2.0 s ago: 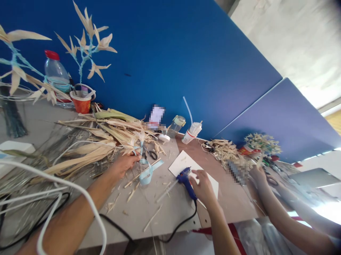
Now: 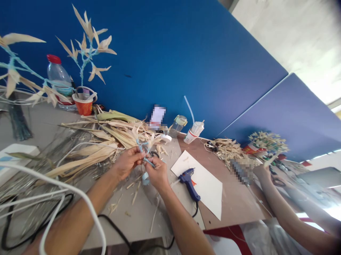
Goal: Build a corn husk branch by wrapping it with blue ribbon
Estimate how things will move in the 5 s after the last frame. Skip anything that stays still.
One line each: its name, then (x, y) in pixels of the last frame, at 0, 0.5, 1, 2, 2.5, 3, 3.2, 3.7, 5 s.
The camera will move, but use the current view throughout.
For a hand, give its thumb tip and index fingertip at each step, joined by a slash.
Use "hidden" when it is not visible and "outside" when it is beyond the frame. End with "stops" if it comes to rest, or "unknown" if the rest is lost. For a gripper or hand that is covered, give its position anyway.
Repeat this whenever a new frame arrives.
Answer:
corn husk branch wrapped with blue ribbon: (144, 153) (144, 151) (146, 153) (148, 150) (151, 153) (148, 151) (147, 151) (146, 152) (148, 154)
left hand: (148, 154)/(144, 153) (147, 151)/(143, 155) (147, 156)/(149, 155) (150, 157)/(148, 159) (153, 159)/(149, 162) (150, 156)/(147, 159) (150, 155)/(146, 158) unknown
right hand: (146, 162)/(143, 166) (147, 160)/(146, 165) (147, 161)/(147, 165) (147, 161)/(146, 167) (153, 154)/(154, 159) (150, 156)/(150, 158) (152, 158)/(153, 156) (146, 160)/(148, 165) (149, 163)/(149, 164)

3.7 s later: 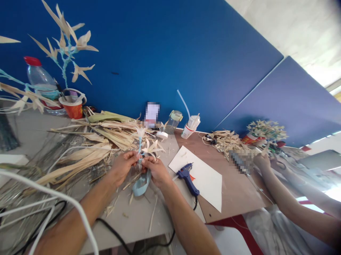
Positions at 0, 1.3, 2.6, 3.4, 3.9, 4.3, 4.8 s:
right hand: (140, 160)/(143, 165) (142, 162)/(143, 163) (144, 157)/(146, 162) (143, 158)/(143, 162) (143, 161)/(140, 165) (148, 159)/(147, 156) (172, 167)/(167, 168)

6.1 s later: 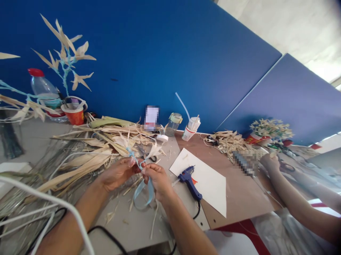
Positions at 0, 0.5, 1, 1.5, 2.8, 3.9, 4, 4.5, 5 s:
corn husk branch wrapped with blue ribbon: (136, 160) (137, 160) (138, 161) (137, 159) (138, 158) (138, 156) (138, 156) (143, 155) (143, 155)
blue hot glue gun: (189, 178) (189, 178) (189, 178) (189, 178) (180, 175) (161, 176) (160, 176) (171, 169) (166, 173)
left hand: (137, 160)/(143, 166) (138, 162)/(141, 165) (139, 160)/(142, 164) (138, 161)/(139, 163) (141, 161)/(139, 163) (139, 159)/(138, 161) (139, 158)/(138, 161) (146, 167)/(149, 163) (147, 164)/(147, 169)
right hand: (143, 170)/(144, 173) (141, 171)/(142, 174) (139, 169)/(141, 173) (165, 168)/(163, 164) (182, 184)/(171, 179) (162, 182)/(155, 186) (162, 182)/(155, 186) (173, 176)/(162, 177) (168, 181)/(159, 183)

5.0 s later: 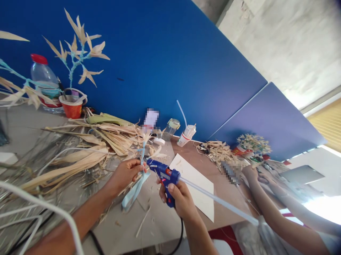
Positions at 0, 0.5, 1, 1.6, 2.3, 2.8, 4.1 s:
blue hot glue gun: (166, 176) (166, 175) (165, 175) (166, 175) (165, 176) (163, 177) (186, 179)
right hand: (168, 183)/(157, 185) (168, 182)/(158, 186) (166, 181)/(158, 186) (166, 182)/(158, 189) (164, 184)/(158, 188) (162, 186)/(158, 187) (157, 175)/(153, 171)

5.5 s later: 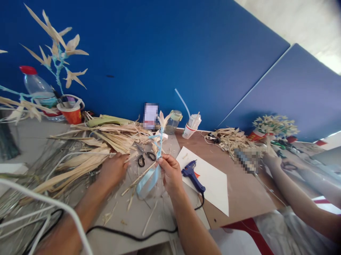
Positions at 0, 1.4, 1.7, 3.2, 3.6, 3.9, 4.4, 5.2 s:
corn husk branch wrapped with blue ribbon: (160, 149) (150, 152) (150, 151) (159, 148) (161, 148) (163, 145) (166, 144) (162, 146)
small corn husk piece: hidden (142, 156) (131, 158) hidden hidden hidden hidden hidden
left hand: (128, 161)/(129, 158) (144, 162)/(143, 163) (130, 162)/(131, 160) (146, 154)/(144, 157) (137, 146)/(140, 145) (147, 142)/(150, 142) (141, 139)/(143, 139) (148, 150)/(147, 152)
right hand: (158, 158)/(158, 159) (152, 163)/(148, 165) (153, 163)/(148, 164) (162, 158)/(156, 158) (162, 158)/(158, 158) (164, 156)/(160, 155) (166, 155)/(162, 155) (164, 156)/(159, 156)

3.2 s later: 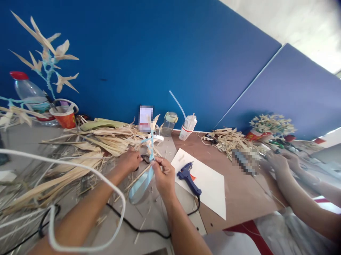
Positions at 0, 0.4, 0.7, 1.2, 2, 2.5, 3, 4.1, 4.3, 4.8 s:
corn husk branch wrapped with blue ribbon: (152, 151) (153, 150) (155, 148) (159, 146) (154, 148) (143, 153) (142, 154) (134, 159) stops
small corn husk leaf: hidden hidden hidden hidden (141, 151) (146, 146) (145, 147) (140, 146) stops
left hand: (140, 157)/(139, 160) (131, 149)/(134, 148) (141, 145)/(144, 144) (135, 141)/(138, 141) (141, 153)/(141, 155) (142, 157)/(142, 153) (143, 159)/(143, 158) (134, 160)/(133, 159) stops
right hand: (154, 161)/(149, 161) (155, 160)/(150, 161) (157, 159)/(152, 158) (159, 157)/(154, 158) (156, 159)/(152, 159) (148, 163)/(144, 163) (147, 163)/(142, 163) (138, 169)/(134, 173) stops

